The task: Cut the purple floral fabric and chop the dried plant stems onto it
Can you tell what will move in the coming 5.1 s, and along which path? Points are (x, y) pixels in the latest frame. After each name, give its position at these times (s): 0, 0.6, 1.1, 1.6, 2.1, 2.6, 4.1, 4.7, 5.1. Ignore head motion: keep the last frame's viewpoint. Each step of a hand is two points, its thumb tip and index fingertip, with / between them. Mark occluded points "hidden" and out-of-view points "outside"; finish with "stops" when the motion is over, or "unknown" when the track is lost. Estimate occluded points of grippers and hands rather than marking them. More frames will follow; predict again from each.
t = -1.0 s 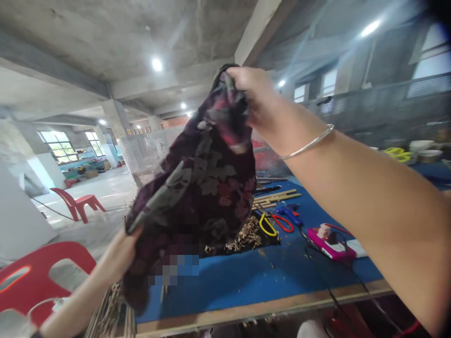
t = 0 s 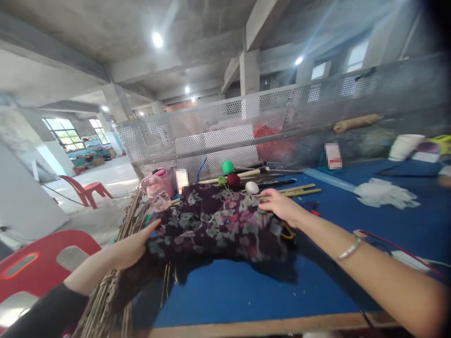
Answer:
purple floral fabric: (215, 230) (208, 234) (208, 234) (208, 234) (208, 234) (208, 234) (208, 232) (203, 243) (205, 238)
scissors with red and yellow handles: (288, 232) (283, 219) (287, 220) (282, 249) (259, 298) (306, 280) (294, 222) stops
right hand: (260, 204)/(258, 195) (290, 222)/(288, 218) (281, 216)/(286, 214) (273, 255)/(261, 234) (242, 264)/(239, 296) (280, 279)/(280, 265) (274, 236)/(278, 236) (204, 186)/(207, 184) (218, 179)/(218, 180)

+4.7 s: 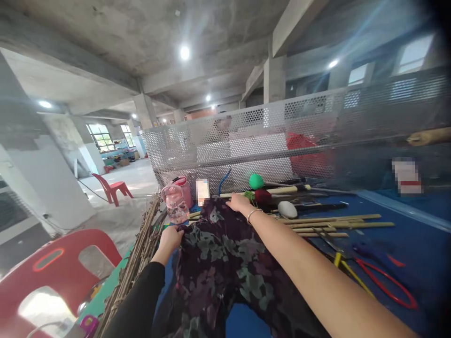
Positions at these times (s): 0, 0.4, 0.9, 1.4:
purple floral fabric: (222, 268) (224, 262) (224, 280) (237, 268)
left hand: (182, 230)/(180, 235) (159, 226)/(159, 224) (157, 241)/(161, 232) (201, 230)/(205, 232)
right hand: (228, 202)/(231, 200) (246, 196)/(246, 197) (229, 227)/(227, 228) (243, 213)/(244, 210)

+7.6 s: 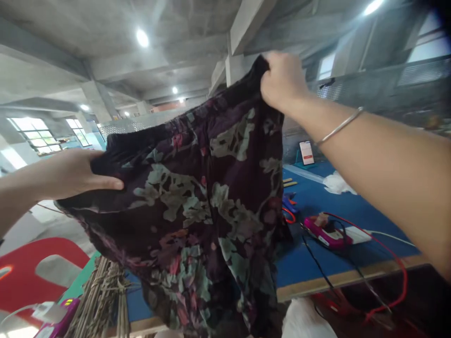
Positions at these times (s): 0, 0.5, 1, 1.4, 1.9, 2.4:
purple floral fabric: (201, 207) (207, 211) (212, 215) (211, 225) (227, 226) (217, 247)
scissors with red and yellow handles: (288, 214) hidden hidden hidden hidden (272, 209)

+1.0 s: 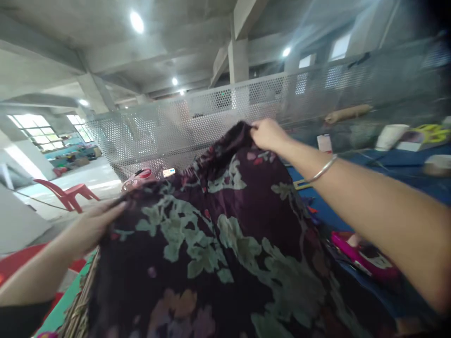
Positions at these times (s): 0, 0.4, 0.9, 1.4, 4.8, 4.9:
purple floral fabric: (215, 244) (214, 244) (236, 258) (221, 293) stops
right hand: (249, 126)/(251, 133) (235, 173)/(239, 173) (273, 204)/(272, 203) (300, 218)/(294, 211) outside outside

